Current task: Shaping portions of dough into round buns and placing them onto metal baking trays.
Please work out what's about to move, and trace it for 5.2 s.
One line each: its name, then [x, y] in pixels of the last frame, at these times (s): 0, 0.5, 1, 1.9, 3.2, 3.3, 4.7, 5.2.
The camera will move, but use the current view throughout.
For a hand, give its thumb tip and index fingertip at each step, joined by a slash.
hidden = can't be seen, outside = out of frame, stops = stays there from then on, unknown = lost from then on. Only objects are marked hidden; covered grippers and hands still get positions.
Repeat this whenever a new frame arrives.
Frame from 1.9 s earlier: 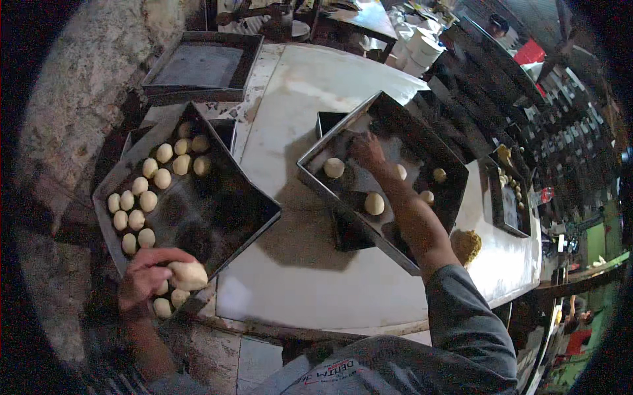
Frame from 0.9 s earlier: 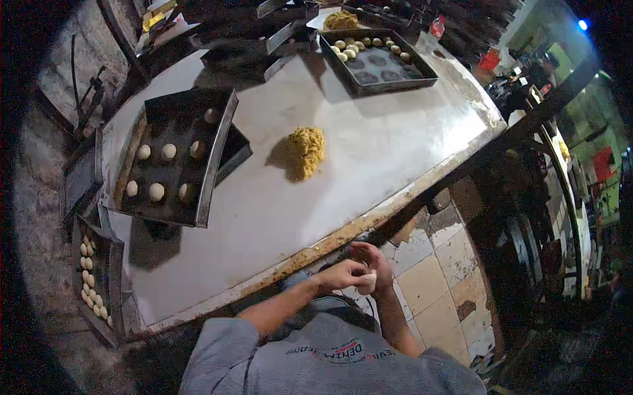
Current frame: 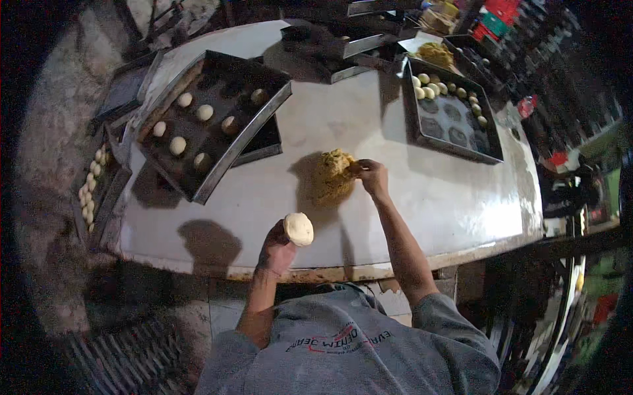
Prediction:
pale dough ball: [299, 229] [317, 242] [260, 284] [222, 286] hidden hidden [241, 90] [230, 87]
pale dough ball: hidden hidden hidden hidden [84, 190] [84, 194] [165, 272] [215, 279]
pinch of yellow filling: [353, 168] [326, 235] [264, 289] hidden hidden hidden hidden hidden
left hand: [285, 229]/[292, 217] [314, 251]/[311, 236] [256, 302]/[248, 287] [214, 296]/[215, 282] [106, 187]/[103, 183] [100, 191]/[96, 187] [185, 286]/[184, 270] [246, 298]/[247, 291]
right hand: [354, 171]/[355, 166] [339, 238]/[333, 230] [270, 295]/[263, 283] [228, 290]/[228, 282] [263, 204]/[270, 197] [258, 209]/[265, 203] [229, 90]/[240, 77] [244, 267]/[245, 262]

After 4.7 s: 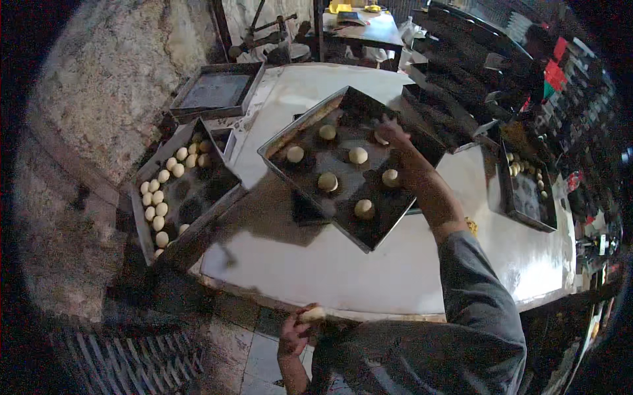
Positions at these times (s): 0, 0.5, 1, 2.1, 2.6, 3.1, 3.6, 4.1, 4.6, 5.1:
pale dough ball: [313, 315] [382, 322] [440, 321] [405, 312] [321, 362] [336, 338] [308, 314] [280, 281] [245, 282] [275, 301]
pinch of yellow filling: hidden hidden [467, 245] [435, 274] [424, 268] [344, 333] [315, 309] hidden hidden hidden
left hand: [307, 326]/[306, 309] [383, 340]/[385, 333] [419, 317]/[426, 314] [392, 320]/[389, 310] [318, 367]/[313, 354] [321, 346]/[325, 337] [313, 325]/[314, 306] [278, 284]/[280, 274] [242, 288]/[245, 280] [274, 301]/[282, 295]
right hand: [375, 134]/[385, 124] [388, 311]/[380, 306] [468, 251]/[471, 246] [447, 266]/[439, 267] [429, 272]/[430, 271] [363, 339]/[360, 332] [318, 316]/[319, 307] [293, 288]/[292, 281] [253, 285]/[258, 280] [272, 313]/[275, 305]

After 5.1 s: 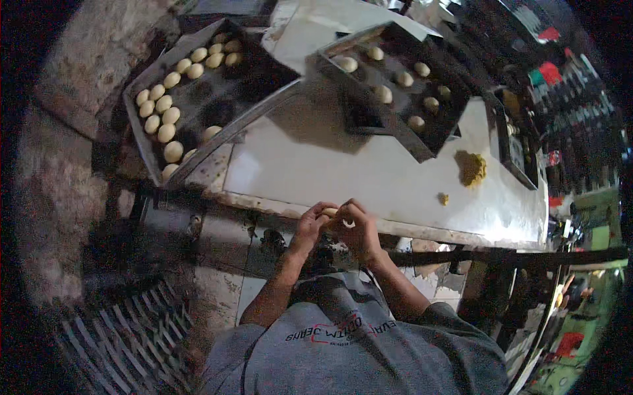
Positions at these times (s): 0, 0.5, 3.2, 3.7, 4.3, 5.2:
pale dough ball: [330, 213] [369, 215] [395, 38] hidden hidden hidden
pale dough ball: [195, 70] [195, 70] [327, 225] [395, 352] outside hidden
left hand: [327, 214]/[334, 207] [372, 228]/[348, 205] [324, 229]/[331, 219] [384, 347]/[388, 342] outside outside
right hand: [332, 227]/[336, 216] [374, 213]/[369, 210] [450, 205]/[447, 194] [386, 356]/[390, 354] outside outside

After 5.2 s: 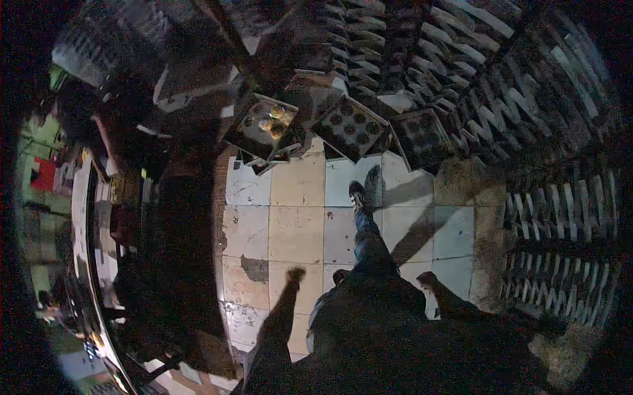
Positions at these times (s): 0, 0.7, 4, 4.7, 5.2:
metal baking tray with dark round marks: [350, 127] [350, 127] hidden outside outside
left hand: [289, 269]/[286, 268] [304, 236]/[302, 244] [477, 386]/[472, 386] outside outside
right hand: [405, 277]/[406, 281] [355, 192]/[358, 197] outside outside outside

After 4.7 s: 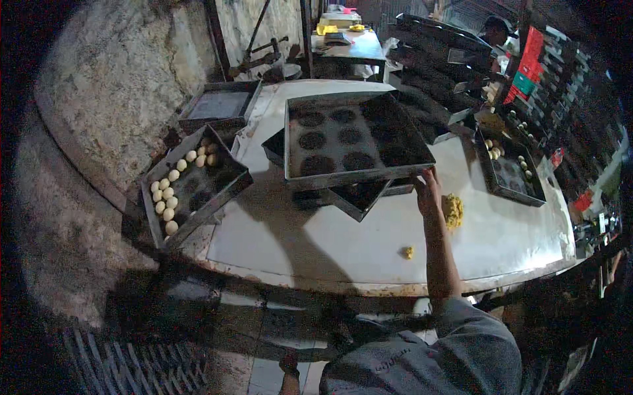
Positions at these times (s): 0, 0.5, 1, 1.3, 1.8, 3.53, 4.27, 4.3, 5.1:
pale dough ball: [307, 309] [360, 323] [432, 263] [407, 256] [368, 276] [467, 309] [382, 295] [381, 295] hidden
small lump of yellow filling: [408, 253] [396, 256] [439, 229] [465, 217] [445, 223] hidden hidden hidden hidden
left hand: [296, 353]/[305, 349] [350, 323]/[360, 314] [434, 263]/[429, 262] [402, 252]/[409, 248] [357, 294]/[360, 282] [465, 314]/[469, 304] [377, 298]/[383, 291] [376, 297]/[383, 290] [292, 261]/[292, 260]
right hand: [427, 168]/[425, 159] [390, 256]/[391, 240] [432, 235]/[429, 230] [453, 221]/[455, 216] [442, 229]/[440, 228] [477, 310]/[484, 301] [396, 293]/[389, 291] [396, 289]/[389, 289] [406, 232]/[408, 223]

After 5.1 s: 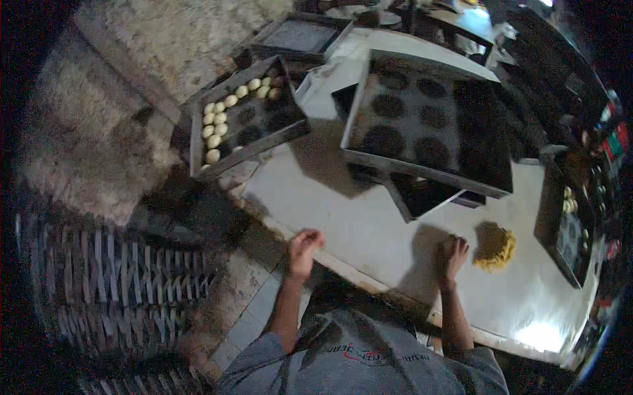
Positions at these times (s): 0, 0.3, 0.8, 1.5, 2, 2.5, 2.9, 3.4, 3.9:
pale dough ball: [237, 149] [239, 150] [241, 152] [243, 138] [436, 329] [441, 355] [450, 300] [479, 293] [486, 313]
pinch of yellow filling: hidden hidden hidden hidden hidden hidden [506, 255] [495, 273] [482, 311]
left hand: [322, 235]/[324, 234] [239, 150]/[238, 147] [246, 157]/[249, 149] [245, 141]/[253, 132] [433, 324]/[442, 323] [442, 352]/[436, 354] [432, 300]/[438, 296] [466, 296]/[469, 284] [479, 313]/[480, 298]
right hand: [451, 246]/[457, 237] [432, 251]/[436, 247] [424, 259]/[435, 251] [409, 140]/[413, 126] [455, 346]/[453, 337] [459, 320]/[458, 314] [504, 264]/[506, 254] [498, 280]/[496, 275] [486, 316]/[486, 311]

